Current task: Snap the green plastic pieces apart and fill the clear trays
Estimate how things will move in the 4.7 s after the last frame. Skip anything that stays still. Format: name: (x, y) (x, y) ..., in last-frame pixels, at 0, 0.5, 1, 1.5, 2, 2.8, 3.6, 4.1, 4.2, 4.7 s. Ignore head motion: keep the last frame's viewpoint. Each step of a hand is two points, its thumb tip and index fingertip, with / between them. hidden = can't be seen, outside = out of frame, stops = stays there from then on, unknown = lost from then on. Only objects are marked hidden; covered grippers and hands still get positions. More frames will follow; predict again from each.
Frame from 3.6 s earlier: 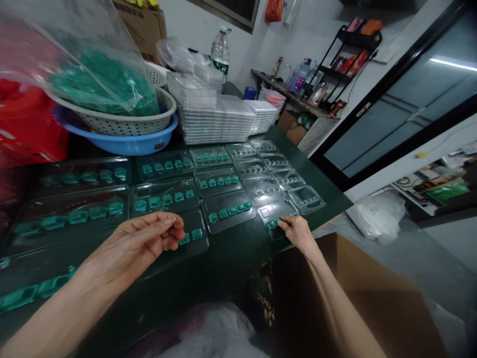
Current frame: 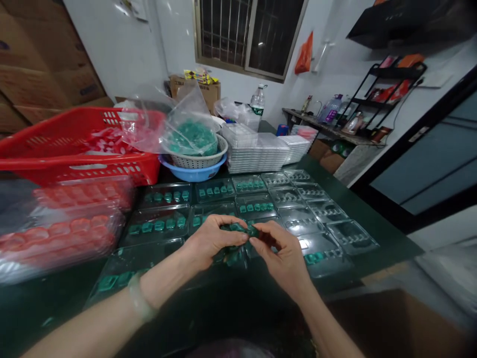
bunch of green plastic pieces: (233, 242) (240, 244) (231, 240) (235, 239) (234, 240) (250, 246) (249, 248) (247, 250) (247, 250) (248, 255)
green plastic piece: hidden (263, 235) (294, 220) (288, 222) stops
green plastic piece: hidden hidden hidden hidden hidden (270, 229) (267, 232) (266, 235) (265, 234) (268, 239)
left hand: (250, 235)/(246, 227) (258, 234)/(255, 231) (247, 228)/(244, 226) (249, 228)/(248, 225) (248, 229)/(247, 227) (264, 237)/(264, 235) (265, 237)/(262, 236) (264, 234)/(262, 236) (262, 234)/(261, 235) (265, 241)/(264, 242)
right hand: (256, 240)/(252, 229) (270, 243)/(260, 228) (297, 221)/(294, 218) (291, 219)/(293, 224) (293, 220)/(289, 224) (270, 239)/(268, 231) (268, 240)/(269, 238) (268, 243)/(266, 234) (269, 243)/(267, 234) (271, 248)/(270, 240)

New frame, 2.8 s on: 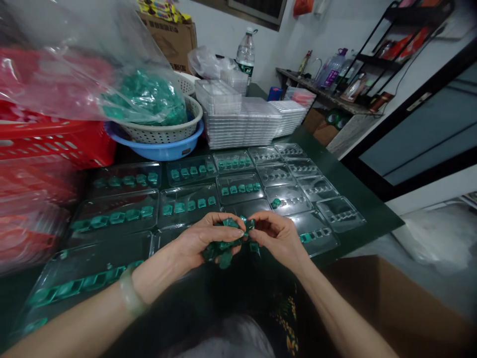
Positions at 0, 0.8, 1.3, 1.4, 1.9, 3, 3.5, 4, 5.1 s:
bunch of green plastic pieces: (224, 245) (224, 245) (222, 248) (222, 248) (224, 253) (223, 251) (234, 256) (236, 250) (222, 239)
green plastic piece: (249, 226) (247, 229) (245, 232) (244, 231) (247, 236) (243, 236) (252, 239) (290, 198) (285, 202)
left hand: (243, 232)/(243, 229) (244, 231)/(242, 229) (243, 227)/(241, 228) (241, 227)/(240, 227) (245, 236)/(244, 235) (240, 237)/(238, 237) (247, 245)/(244, 238) (251, 234)/(250, 231) (235, 220)/(237, 217)
right hand: (251, 233)/(249, 222) (248, 234)/(250, 230) (248, 237)/(247, 226) (249, 237)/(248, 226) (252, 242)/(252, 232) (252, 245)/(247, 229) (256, 248)/(254, 237) (292, 198)/(290, 195) (286, 207)/(284, 193)

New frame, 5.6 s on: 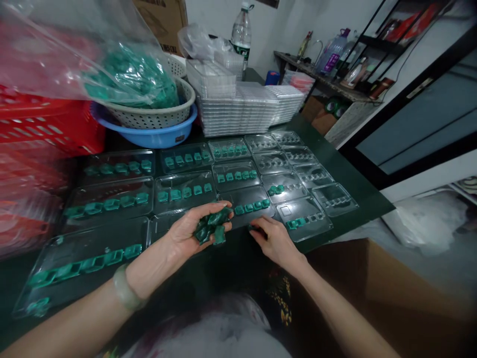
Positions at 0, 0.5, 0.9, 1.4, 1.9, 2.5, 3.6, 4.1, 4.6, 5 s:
bunch of green plastic pieces: (212, 226) (212, 232) (210, 233) (207, 232) (208, 231) (207, 230) (198, 228) (201, 229) stops
green plastic piece: (250, 235) (249, 238) (252, 246) (261, 243) (294, 225) (309, 217) (308, 217) (306, 218) (303, 218) (299, 219)
left hand: (223, 207)/(227, 204) (224, 214)/(227, 209) (222, 215)/(226, 211) (219, 214)/(223, 210) (222, 217)/(226, 210) (220, 215)/(224, 208) (213, 213)/(216, 207) (214, 212)/(217, 207) (216, 212)/(218, 207) (218, 215)/(221, 208)
right hand: (255, 230)/(249, 225) (246, 244)/(246, 230) (253, 239)/(251, 244) (265, 245)/(268, 236) (298, 229)/(299, 221) (312, 219)/(307, 214) (312, 217)/(308, 214) (312, 218)/(306, 218) (310, 220)/(303, 215) (307, 220)/(300, 219)

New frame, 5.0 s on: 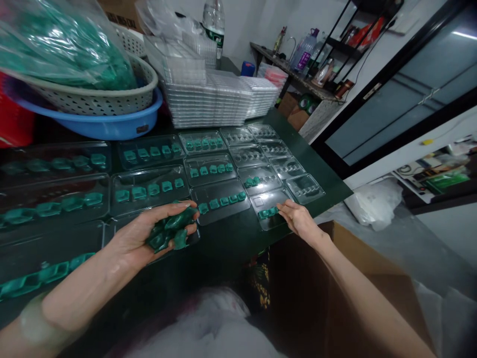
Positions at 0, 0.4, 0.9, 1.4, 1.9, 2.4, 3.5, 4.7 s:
bunch of green plastic pieces: (171, 229) (144, 223) (96, 225) (112, 222) (143, 217) (163, 219) (200, 228) (210, 230)
green plastic piece: hidden hidden (167, 214) (246, 208) (293, 204) (288, 208) hidden (288, 210)
left hand: (188, 212)/(192, 205) (158, 202)/(166, 196) (116, 201)/(122, 193) (131, 200)/(140, 192) (157, 201)/(165, 191) (180, 202)/(185, 193) (214, 209)/(221, 204) (222, 211)/(221, 211)
right hand: (281, 211)/(276, 210) (279, 210)/(275, 210) (251, 207)/(249, 201) (173, 204)/(173, 205) (293, 203)/(293, 203) (288, 204)/(287, 205) (260, 210)/(256, 198) (231, 213)/(231, 219)

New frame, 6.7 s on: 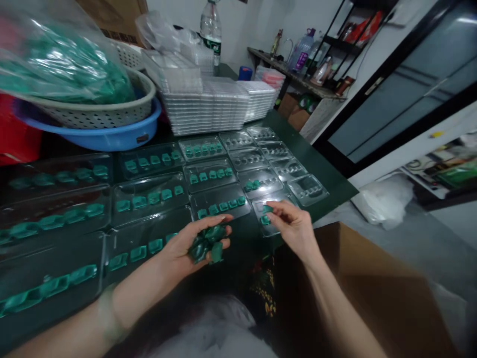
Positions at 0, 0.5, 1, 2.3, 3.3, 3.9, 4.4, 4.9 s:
bunch of green plastic pieces: (207, 244) (203, 240) (202, 242) (204, 235) (209, 246) (211, 249) (218, 249) (225, 249)
green plastic piece: (267, 209) (300, 209) (296, 212) stops
green plastic piece: hidden hidden hidden (222, 207) (224, 220) (230, 217) (258, 217) (259, 218)
left hand: (224, 221)/(230, 217) (219, 221)/(224, 218) (219, 220)/(223, 218) (215, 208)/(221, 213) (227, 224)/(226, 231) (229, 224)/(230, 232) (240, 239)/(241, 236) (243, 234)/(243, 213)
right hand: (272, 214)/(268, 206) (298, 207)/(299, 208) (299, 213)/(294, 208) (226, 211)/(225, 210) (229, 224)/(228, 231) (238, 218)/(236, 224) (264, 217)/(262, 221) (264, 216)/(261, 220)

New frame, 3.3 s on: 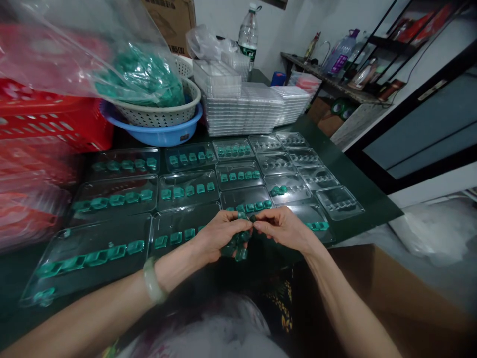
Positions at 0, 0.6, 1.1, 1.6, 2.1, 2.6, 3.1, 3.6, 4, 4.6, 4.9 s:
bunch of green plastic pieces: (238, 242) (239, 244) (246, 246) (252, 247) stops
green plastic piece: (253, 219) (257, 217) (284, 221) (285, 222) (284, 219) (274, 221) (266, 225) (264, 225) (259, 221) (256, 225) (253, 226)
left hand: (255, 223)/(253, 230) (258, 223)/(257, 231) (264, 240)/(265, 238) (268, 236)/(270, 216) (252, 222)/(266, 224) (272, 225)/(276, 222) (265, 228)/(268, 227) (263, 232)/(264, 233) (260, 223)/(257, 219) (253, 227)/(258, 233) (247, 228)/(256, 230)
right hand: (257, 224)/(255, 231) (266, 219)/(262, 225) (290, 222)/(288, 226) (290, 222)/(287, 225) (290, 221)/(287, 224) (278, 225)/(274, 227) (269, 229)/(268, 233) (267, 232)/(268, 236) (261, 227)/(263, 229) (257, 228)/(260, 232) (256, 230)/(260, 231)

